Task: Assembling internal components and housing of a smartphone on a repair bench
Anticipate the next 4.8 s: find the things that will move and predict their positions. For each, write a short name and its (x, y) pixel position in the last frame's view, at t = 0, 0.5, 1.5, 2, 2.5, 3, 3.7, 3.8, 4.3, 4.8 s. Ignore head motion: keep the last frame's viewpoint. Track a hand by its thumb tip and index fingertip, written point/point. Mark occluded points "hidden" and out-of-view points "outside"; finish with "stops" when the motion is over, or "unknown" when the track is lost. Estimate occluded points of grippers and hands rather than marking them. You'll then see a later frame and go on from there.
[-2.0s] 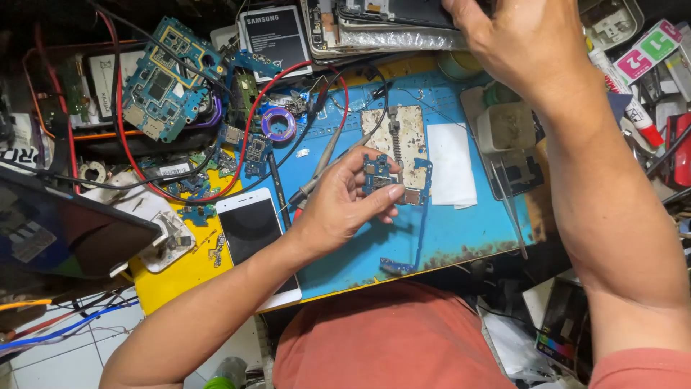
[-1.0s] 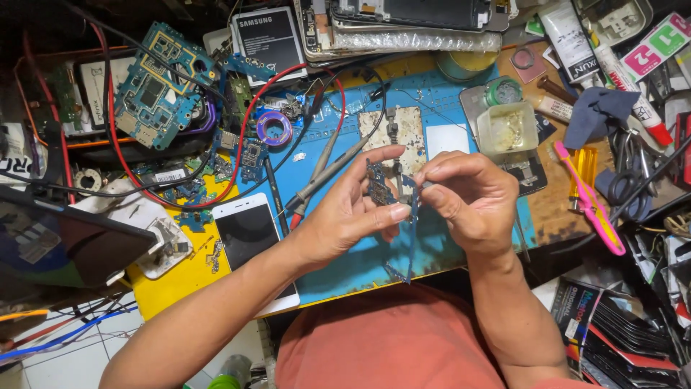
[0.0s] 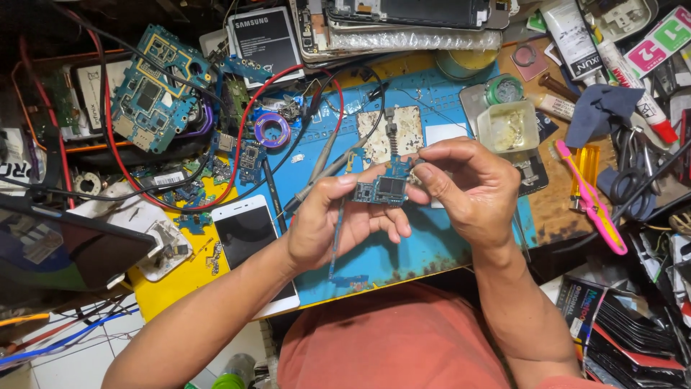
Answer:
blue L-shaped phone motherboard: (382, 187) (392, 192) (385, 194) (390, 190) (388, 191) (389, 192) (390, 196) (391, 195) (387, 195) (393, 199)
left hand: (354, 181)/(412, 164) (370, 184)/(402, 173) (384, 180)/(388, 182) (380, 173)/(383, 180) (378, 175)/(379, 183) (380, 177)/(382, 186) (381, 178)/(387, 182) (382, 182)/(387, 178) (394, 201)/(397, 174) (386, 195)/(396, 177)
right hand: (419, 168)/(428, 157) (413, 171)/(419, 156) (388, 183)/(386, 177) (407, 187)/(413, 134) (402, 191)/(406, 141) (409, 185)/(408, 145) (407, 184)/(408, 155) (406, 185)/(406, 156) (404, 191)/(405, 164) (406, 192)/(405, 166)

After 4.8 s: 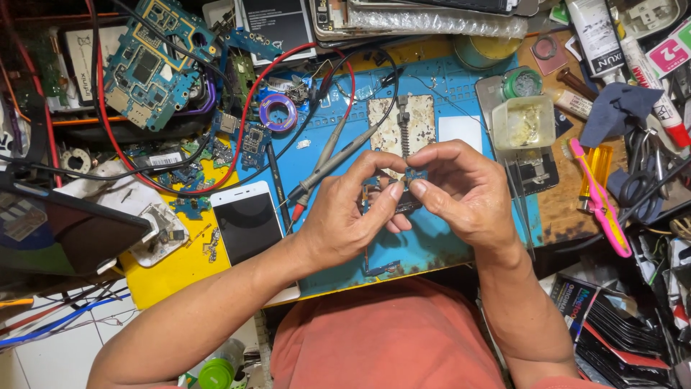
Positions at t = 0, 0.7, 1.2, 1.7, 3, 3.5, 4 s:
left hand: (397, 187)/(408, 169) (392, 176)/(402, 154) (393, 177)/(399, 156) (404, 191)/(412, 159) (403, 187)/(409, 158) (403, 186)/(407, 162) (404, 188)/(408, 164)

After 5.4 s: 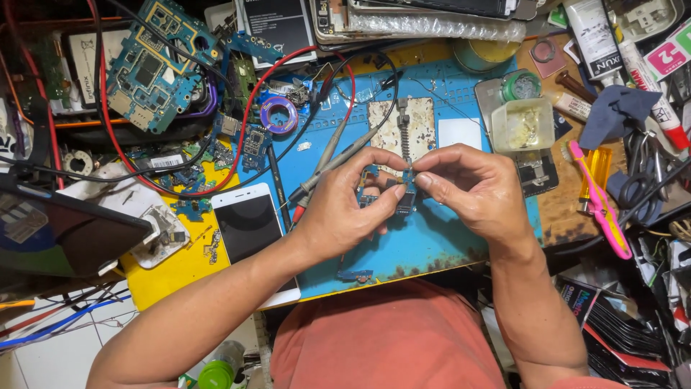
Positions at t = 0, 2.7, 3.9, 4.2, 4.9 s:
blue L-shaped phone motherboard: (397, 194) (421, 191) (432, 186) (458, 183) (398, 173)
black phone display chassis: hidden outside (397, 184) (391, 202) (397, 210)
left hand: (398, 191)/(404, 168) (395, 182)/(407, 183) (398, 170)/(415, 140) (396, 178)/(362, 98) (385, 172)/(390, 123)
right hand: (421, 180)/(420, 166) (465, 53)/outside (463, 185)/(474, 144) (495, 180)/(506, 136) (394, 180)/(395, 146)

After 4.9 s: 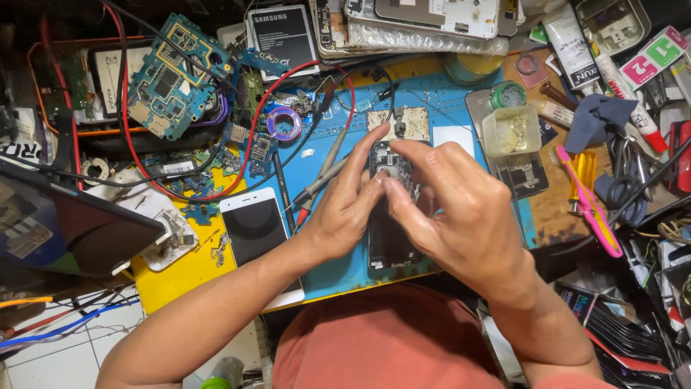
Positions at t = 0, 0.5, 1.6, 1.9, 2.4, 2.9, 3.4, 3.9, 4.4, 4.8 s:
blue L-shaped phone motherboard: (395, 171) (396, 178) (407, 168) (408, 169) (407, 168) (405, 174) (405, 185) (430, 195) (497, 174) (480, 192)
black phone display chassis: (395, 210) (400, 210) (402, 206) (404, 206) (404, 207) (399, 208) (397, 217) (409, 222) (452, 162) (439, 174)
left hand: (384, 173)/(387, 127) (373, 185)/(388, 128) (385, 174)/(394, 126) (395, 180)/(399, 129) (391, 179)/(398, 129) (400, 187)/(408, 154) (395, 189)/(404, 168) (408, 209)/(408, 189) (387, 176)/(403, 174) (386, 170)/(406, 171)
right hand: (392, 178)/(392, 146) (410, 198)/(412, 179) (418, 191)/(417, 182) (421, 191)/(420, 181) (415, 193)/(416, 186) (424, 192)/(425, 179) (431, 171)/(424, 154) (428, 185)/(428, 155) (508, 154)/(519, 132) (485, 179)/(480, 151)

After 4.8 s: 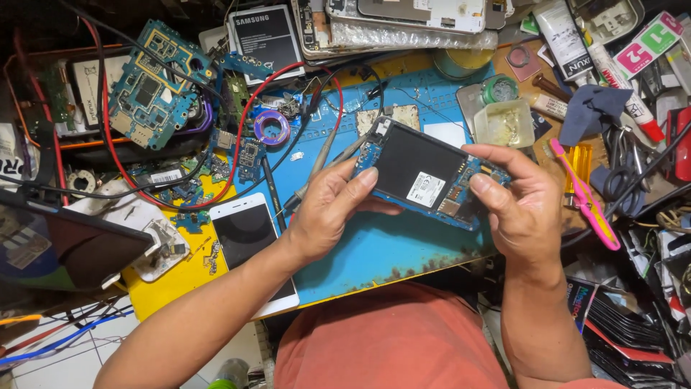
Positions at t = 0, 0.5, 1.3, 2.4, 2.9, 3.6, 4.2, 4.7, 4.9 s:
blue L-shaped phone motherboard: (471, 192) (464, 198) (443, 219) (395, 278) (382, 277) (385, 242) (392, 170) (403, 181) (400, 176)
black phone display chassis: (429, 175) (421, 176) (412, 183) (413, 242) (406, 244) (429, 220) (425, 187) (415, 211) (406, 207)
left hand: (374, 173)/(396, 172) (369, 173)/(393, 169) (362, 173)/(380, 177) (392, 201)/(409, 213) (396, 208)/(409, 213) (402, 209)/(399, 222) (375, 177)/(388, 171) (397, 193)/(401, 189) (399, 192)/(393, 208)
right hand: (475, 179)/(470, 150) (486, 171)/(463, 149) (473, 200)/(466, 181) (422, 193)/(419, 189) (418, 204)/(415, 202) (472, 185)/(473, 172) (483, 172)/(476, 169) (441, 182)/(435, 190) (442, 182)/(433, 186)

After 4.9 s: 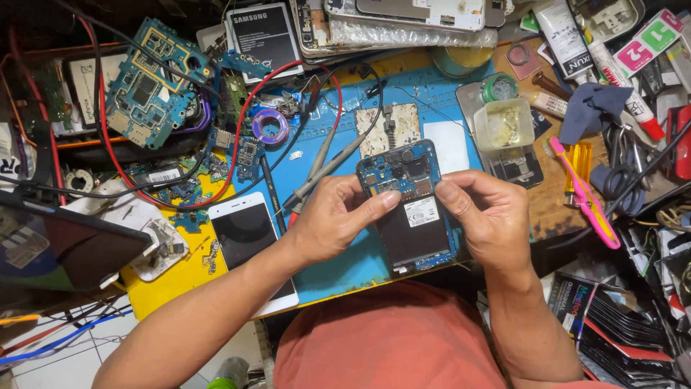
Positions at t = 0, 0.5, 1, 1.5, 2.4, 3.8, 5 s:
blue L-shaped phone motherboard: (401, 176) (401, 183) (408, 224) (409, 203) (387, 169) (369, 149) (362, 138)
black phone display chassis: (407, 207) (403, 216) (402, 250) (401, 235) (395, 207) (386, 181) (376, 181)
left hand: (400, 192)/(393, 208) (400, 189)/(393, 211) (410, 230)/(397, 246) (399, 212)/(391, 231) (382, 182)/(380, 202) (380, 162)/(384, 155) (365, 164)/(380, 143)
right hand: (443, 182)/(434, 186) (440, 224)/(433, 218) (408, 197)/(407, 197) (442, 184)/(434, 176) (426, 234)/(416, 213) (415, 242)/(416, 220) (472, 68)/(471, 49)

